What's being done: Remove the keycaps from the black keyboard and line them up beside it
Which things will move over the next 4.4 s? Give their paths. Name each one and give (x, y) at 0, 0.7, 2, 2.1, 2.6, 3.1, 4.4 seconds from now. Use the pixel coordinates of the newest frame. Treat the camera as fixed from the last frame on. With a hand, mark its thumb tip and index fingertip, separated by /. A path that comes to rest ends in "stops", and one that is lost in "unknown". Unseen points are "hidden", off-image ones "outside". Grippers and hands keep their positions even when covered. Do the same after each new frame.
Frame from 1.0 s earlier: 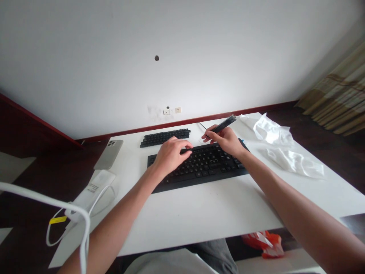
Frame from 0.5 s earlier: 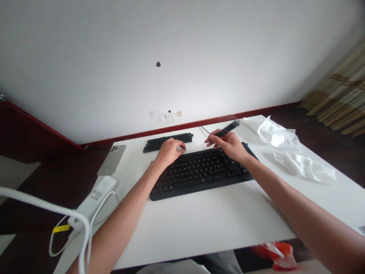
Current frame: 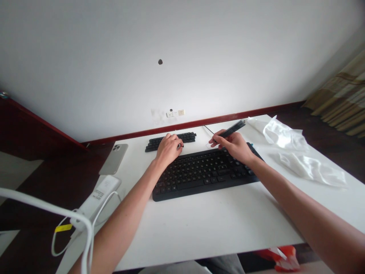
black pen-shaped keycap removal tool: (232, 130) (231, 130) (226, 138) (229, 139) (230, 152) (230, 152) (232, 157)
left hand: (181, 146)/(183, 147) (181, 146)/(180, 145) (219, 192)/(213, 175) (220, 192)/(214, 175) (218, 190)/(213, 175) (219, 189)/(214, 178) (217, 194)/(217, 173)
right hand: (214, 136)/(213, 139) (214, 136)/(213, 141) (212, 147)/(212, 151) (215, 148)/(213, 150) (219, 158)/(217, 160) (218, 160)/(217, 162) (223, 168)/(217, 169)

